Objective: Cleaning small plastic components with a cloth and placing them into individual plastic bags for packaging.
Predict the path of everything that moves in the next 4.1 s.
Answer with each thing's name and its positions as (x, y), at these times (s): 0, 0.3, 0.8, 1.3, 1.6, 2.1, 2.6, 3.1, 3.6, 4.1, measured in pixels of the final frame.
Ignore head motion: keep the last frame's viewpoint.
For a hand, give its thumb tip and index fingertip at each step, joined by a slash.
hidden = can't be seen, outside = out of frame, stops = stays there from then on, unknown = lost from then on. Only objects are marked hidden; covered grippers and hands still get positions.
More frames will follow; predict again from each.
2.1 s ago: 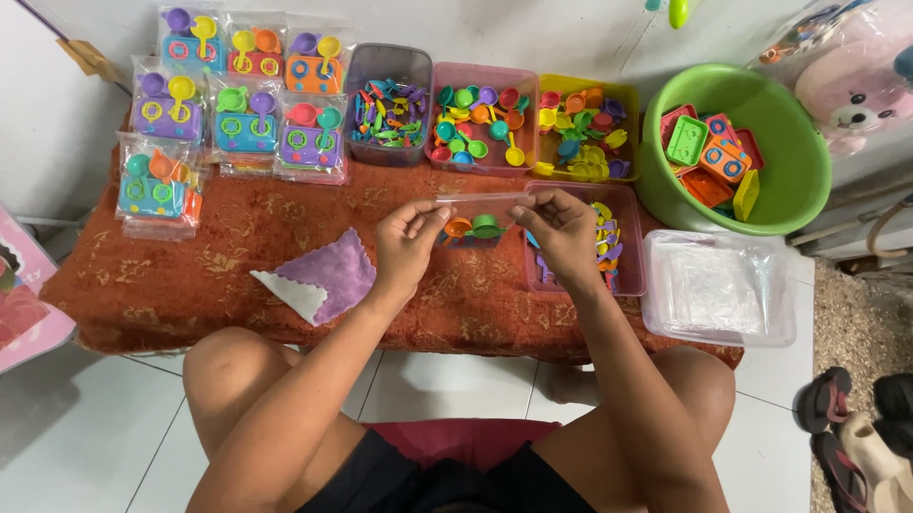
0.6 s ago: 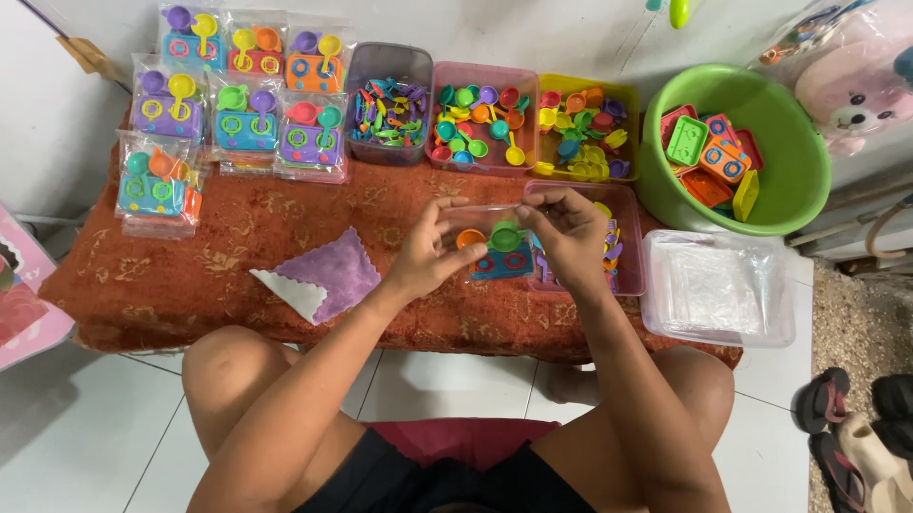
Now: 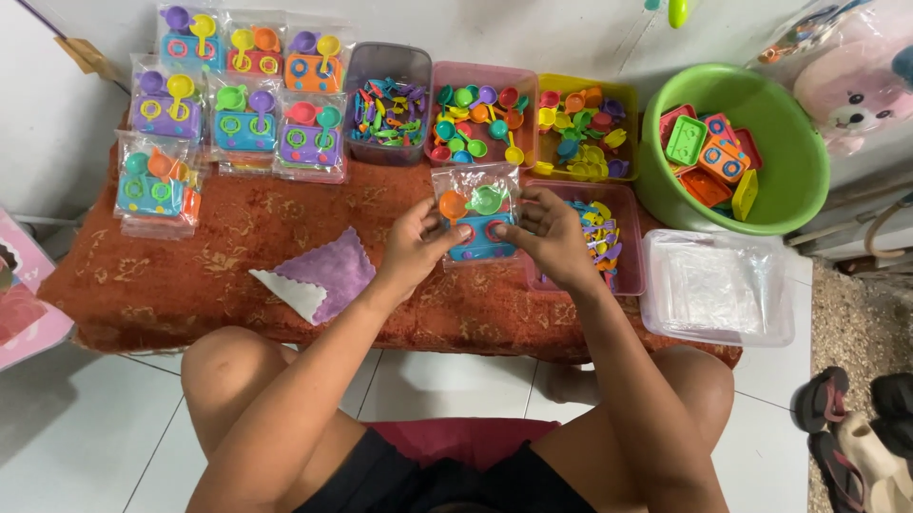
clear bag with blue toy stove and orange and green pans: (478, 214) (452, 193) (237, 201) (247, 209) (251, 208) (251, 194) (241, 196) stops
purple and white cloth: (320, 278) (320, 278) (320, 278) (320, 278) (320, 278) (320, 278) (351, 280) (422, 208) (433, 210) (451, 230)
yellow toy stove: (745, 195) (745, 195) (745, 195) (745, 195) (745, 195) (745, 195) (745, 195) (748, 179) (750, 170) (705, 140)
left hand: (472, 229)/(456, 195) (440, 211)/(425, 188) (223, 207)/(211, 189) (226, 208)/(218, 219) (247, 223)/(233, 223) (263, 226)/(230, 186) (374, 254)/(364, 247) (386, 178)/(379, 180) (394, 197)/(398, 189) (437, 232)/(427, 214)
right hand: (497, 231)/(513, 195) (507, 221)/(519, 181) (613, 185)/(630, 157) (582, 185)/(592, 158) (604, 187)/(616, 161) (600, 212)/(616, 180) (585, 239)/(598, 192) (741, 161)/(755, 163) (730, 194)/(743, 189) (721, 145)/(721, 157)

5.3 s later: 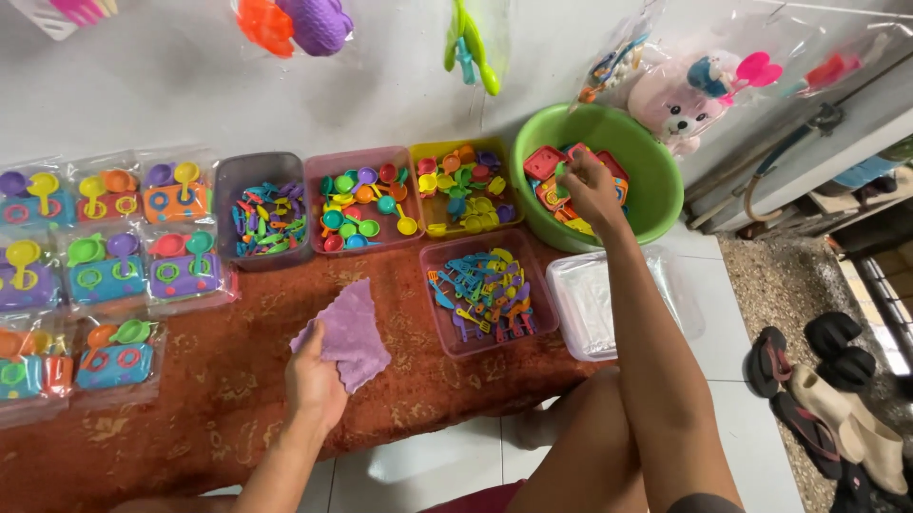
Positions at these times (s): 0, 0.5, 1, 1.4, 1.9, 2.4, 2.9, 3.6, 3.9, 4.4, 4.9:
purple and white cloth: (349, 335) (353, 317) (352, 342) (336, 331) (360, 304) (411, 291) (405, 285) (415, 288) (401, 297) (397, 299) (384, 301)
green toy stove: (562, 177) (375, 305) (377, 322) (371, 336) (381, 323) (403, 321) (390, 325) (384, 316) (372, 311) (370, 312) (358, 305)
left hand: (320, 320)/(338, 316) (330, 292)/(346, 319) (315, 307)/(369, 299) (365, 306)/(369, 301) (380, 316)/(362, 304) (398, 350)/(392, 313) (392, 349)/(377, 306) (389, 345)/(362, 298) (368, 325)/(346, 290) (353, 309)/(356, 287) (342, 304)/(353, 288)
right hand: (561, 176)/(571, 183) (366, 345)/(370, 338) (352, 359)/(366, 315) (341, 369)/(353, 317) (389, 303)/(363, 309) (383, 314)/(398, 298) (409, 306)/(401, 329) (421, 310)/(418, 341) (392, 330)/(395, 352) (388, 334)/(376, 331) (376, 337)/(369, 339)

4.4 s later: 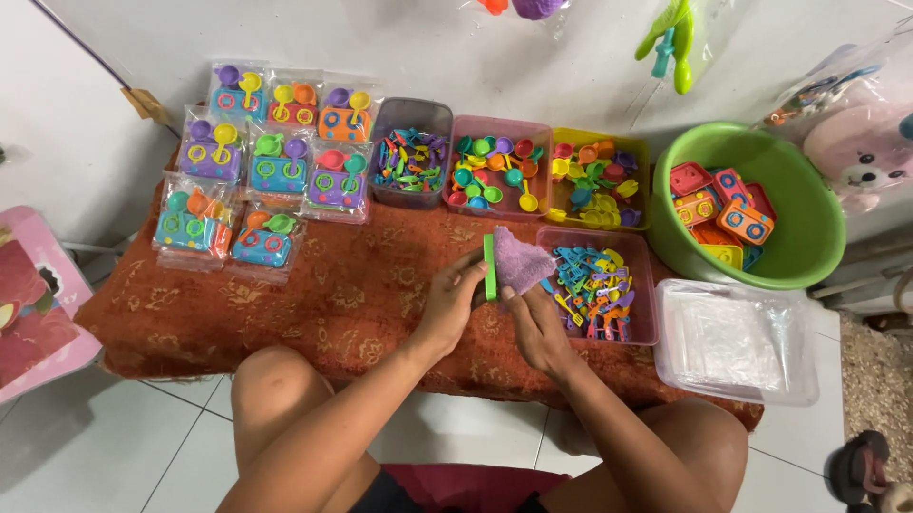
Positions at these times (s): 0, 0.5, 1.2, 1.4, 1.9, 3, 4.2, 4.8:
purple and white cloth: (521, 264) (513, 261) (505, 269) (508, 272) (531, 254) (526, 260) (516, 270) (512, 284)
green toy stove: (491, 268) (481, 258) (468, 247) (469, 247) (497, 275) (493, 274) (481, 261) (485, 263)
left hand: (490, 258)/(492, 240) (479, 251)/(487, 240) (463, 244)/(467, 235) (464, 240)/(462, 232) (504, 280)/(487, 247) (498, 268)/(498, 241) (472, 253)/(479, 246) (489, 259)/(476, 234)
right hand: (507, 291)/(494, 286) (502, 289)/(492, 290) (495, 302)/(485, 291) (495, 306)/(490, 298) (520, 283)/(516, 293) (521, 277)/(505, 307) (514, 287)/(506, 287) (519, 281)/(512, 299)

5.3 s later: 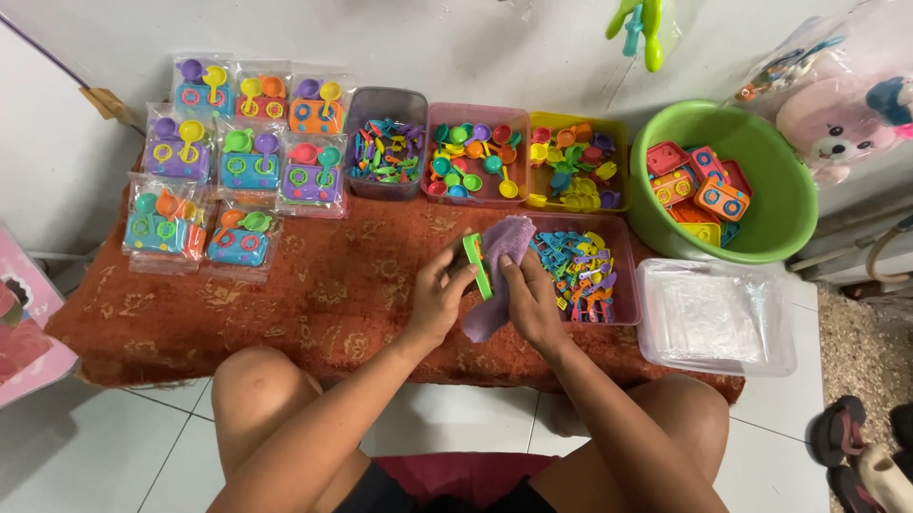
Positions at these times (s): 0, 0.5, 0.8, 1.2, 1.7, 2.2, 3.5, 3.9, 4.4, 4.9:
purple and white cloth: (501, 264) (505, 240) (506, 235) (500, 244) (499, 241) (476, 256) (460, 265) (446, 278) (478, 280) (471, 263)
green toy stove: (478, 266) (499, 289) (490, 279) (473, 265) (474, 267) (454, 280) (452, 288) (455, 272) (459, 251) (440, 253)
left hand: (478, 265)/(468, 228) (502, 286)/(497, 249) (493, 273)/(487, 238) (469, 259)/(470, 229) (469, 258)/(475, 237) (448, 243)/(465, 267) (440, 223)/(472, 256) (447, 248)/(469, 244) (453, 230)/(476, 244) (420, 234)/(456, 225)
right hand: (504, 264)/(497, 274) (512, 251)/(503, 268) (509, 255)/(501, 279) (495, 262)/(487, 289) (492, 266)/(481, 276) (471, 290)/(464, 288) (490, 285)/(461, 250) (449, 307)/(440, 270) (473, 288)/(480, 272) (475, 291)/(452, 259)

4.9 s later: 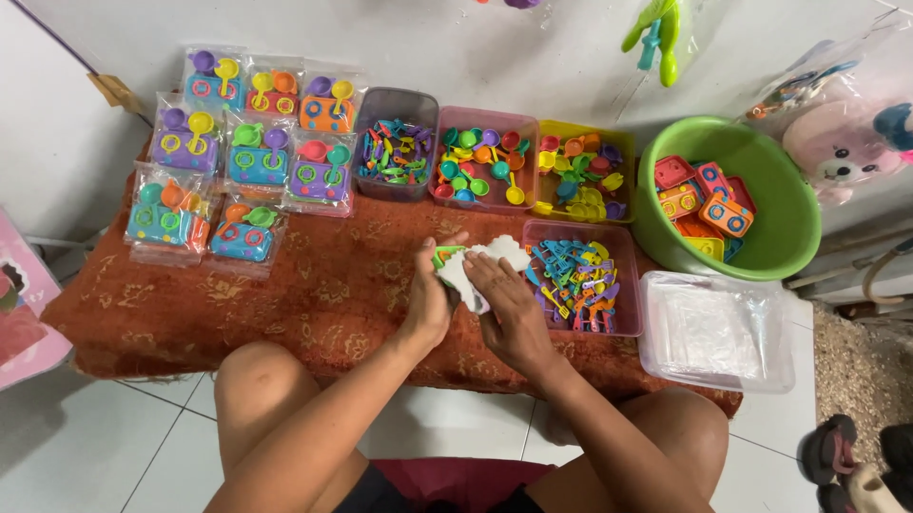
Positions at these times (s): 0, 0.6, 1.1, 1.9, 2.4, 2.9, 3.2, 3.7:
purple and white cloth: (479, 269) (456, 284) (466, 299) (503, 301) (486, 284) (531, 263) (492, 280) (490, 287)
green toy stove: (447, 258) (446, 248) (464, 266) (476, 258) (470, 292) (483, 284) (476, 297) (476, 302)
left hand: (428, 238)/(464, 231) (422, 247)/(449, 213) (440, 265)/(465, 237) (482, 269)/(482, 224) (462, 252)/(490, 242) (470, 250)/(499, 252) (469, 257)/(492, 249) (473, 263)/(495, 252)
right hand: (482, 298)/(461, 265) (481, 306)/(452, 262) (483, 309)/(460, 300) (518, 278)/(509, 276) (508, 294)/(481, 265) (514, 257)/(526, 259) (507, 285)/(487, 273) (503, 292)/(480, 280)

